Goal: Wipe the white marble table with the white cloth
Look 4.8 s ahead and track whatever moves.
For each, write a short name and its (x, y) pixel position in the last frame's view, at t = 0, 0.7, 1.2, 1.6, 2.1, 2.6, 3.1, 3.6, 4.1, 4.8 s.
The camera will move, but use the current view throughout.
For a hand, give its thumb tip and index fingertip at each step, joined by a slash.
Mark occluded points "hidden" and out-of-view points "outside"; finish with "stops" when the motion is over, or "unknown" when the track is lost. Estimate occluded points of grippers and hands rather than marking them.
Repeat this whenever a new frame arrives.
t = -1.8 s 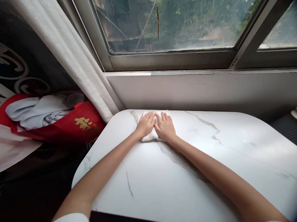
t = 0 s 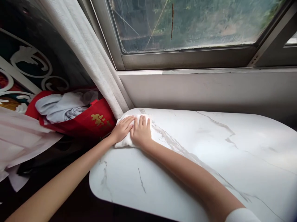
folded white cloth: (132, 131) (118, 159) (147, 117) (149, 127) (160, 192) (167, 134) (179, 119) (208, 186) (209, 154) (221, 135)
left hand: (132, 124)/(136, 119) (118, 147)/(123, 136) (145, 111)/(148, 108) (148, 120)/(151, 115) (156, 179)/(159, 159) (167, 125)/(167, 118) (180, 114)/(180, 109) (210, 177)/(208, 156) (211, 149)/(208, 133) (225, 131)/(221, 121)
right hand: (132, 127)/(137, 118) (116, 156)/(122, 138) (147, 114)/(149, 107) (150, 123)/(152, 114) (163, 191)/(157, 164) (170, 127)/(169, 117) (184, 116)/(183, 109) (212, 179)/(207, 155) (212, 148)/(207, 134) (227, 132)/(223, 121)

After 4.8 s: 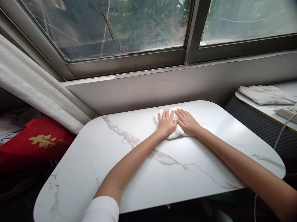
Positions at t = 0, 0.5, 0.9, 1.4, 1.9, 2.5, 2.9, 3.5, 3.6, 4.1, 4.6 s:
folded white cloth: (174, 123) (201, 171) (193, 139) (186, 113) (218, 145) (246, 155) (210, 116) (207, 116) (212, 124) (222, 171) (191, 125)
left hand: (175, 119)/(173, 111) (207, 169)/(199, 146) (193, 135)/(189, 123) (187, 109)/(182, 103) (224, 141)/(214, 126) (256, 150)/(243, 134) (213, 111)/(209, 104) (209, 111)/(205, 104) (214, 119)/(209, 110) (230, 168)/(221, 147) (188, 115)/(189, 109)
right hand: (177, 120)/(174, 111) (205, 168)/(201, 148) (193, 134)/(189, 122) (188, 108)/(184, 103) (222, 141)/(216, 126) (252, 148)/(244, 132) (213, 110)/(208, 104) (210, 111)/(205, 104) (214, 118)/(208, 109) (227, 165)/(222, 144) (194, 118)/(192, 111)

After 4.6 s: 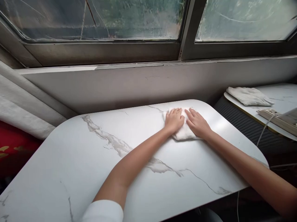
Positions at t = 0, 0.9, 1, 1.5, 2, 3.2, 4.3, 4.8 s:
folded white cloth: (184, 125) (178, 135) (181, 149) (171, 180) (152, 119) (134, 210) (111, 120) (93, 159)
left hand: (182, 115)/(182, 109) (178, 128)/(174, 118) (181, 141)/(177, 128) (170, 171)/(170, 148) (151, 112)/(150, 106) (134, 193)/(138, 166) (108, 112)/(112, 106) (91, 150)/(98, 135)
right hand: (188, 119)/(185, 111) (180, 131)/(179, 120) (183, 143)/(181, 129) (173, 173)/(170, 150) (154, 115)/(153, 107) (139, 208)/(131, 177) (110, 116)/(111, 107) (89, 154)/(95, 137)

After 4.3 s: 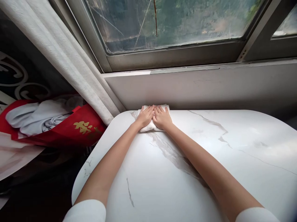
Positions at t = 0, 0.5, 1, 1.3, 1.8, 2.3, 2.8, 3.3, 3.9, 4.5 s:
folded white cloth: (154, 118) (143, 151) (109, 194) (109, 157) (129, 121) (119, 146) (114, 189) (140, 127) (151, 131) (170, 203)
left hand: (153, 111)/(154, 106) (142, 142)/(146, 131) (107, 179)/(115, 160) (107, 147)/(114, 136) (128, 114)/(133, 110) (118, 136)/(125, 127) (113, 175)/(122, 155) (138, 121)/(141, 115) (149, 124)/(151, 117) (167, 194)/(169, 168)
right hand: (154, 115)/(154, 106) (142, 146)/(144, 132) (100, 200)/(109, 165) (104, 156)/(111, 138) (127, 118)/(132, 110) (115, 145)/(122, 130) (108, 194)/(115, 162) (140, 125)/(141, 115) (152, 128)/(152, 117) (174, 209)/(164, 178)

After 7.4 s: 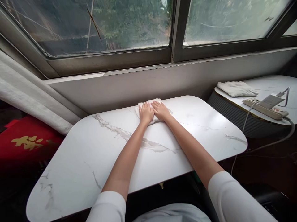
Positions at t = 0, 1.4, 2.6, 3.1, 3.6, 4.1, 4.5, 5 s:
folded white cloth: (153, 112) (164, 111) (202, 144) (176, 108) (191, 108) (221, 138) (204, 134) (173, 106)
left hand: (150, 108)/(149, 103) (164, 107)/(162, 102) (209, 143)/(198, 128) (178, 104)/(174, 99) (193, 105)/(187, 99) (228, 135)/(218, 124) (206, 128)/(203, 120) (173, 100)/(172, 98)
right hand: (154, 109)/(151, 103) (167, 107)/(163, 102) (205, 138)/(194, 126) (179, 104)/(174, 99) (193, 104)/(186, 100) (227, 135)/(218, 123) (209, 129)/(201, 120) (175, 102)/(172, 98)

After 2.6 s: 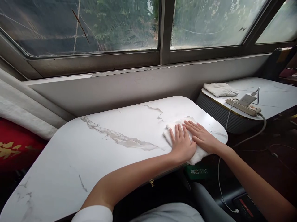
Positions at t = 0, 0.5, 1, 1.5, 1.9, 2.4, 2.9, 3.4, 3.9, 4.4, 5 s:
folded white cloth: (189, 141) (167, 108) (180, 108) (206, 134) (192, 132) (163, 106) (165, 116) (166, 156) (145, 124) (138, 110) (135, 155)
left hand: (194, 139)/(185, 126) (167, 104)/(165, 100) (181, 105)/(176, 100) (211, 131)/(203, 121) (192, 125)/(190, 119) (163, 101)/(163, 99) (165, 110)/(163, 106) (169, 152)/(169, 138) (143, 116)/(143, 111) (135, 104)/(136, 101) (132, 146)/(135, 134)
right hand: (192, 135)/(182, 124) (169, 104)/(164, 100) (181, 104)/(176, 100) (212, 131)/(204, 120) (195, 127)/(189, 118) (165, 102)/(163, 98) (168, 111)/(164, 106) (169, 155)/(166, 136) (146, 119)/(144, 111) (138, 106)/(137, 101) (137, 155)/(131, 138)

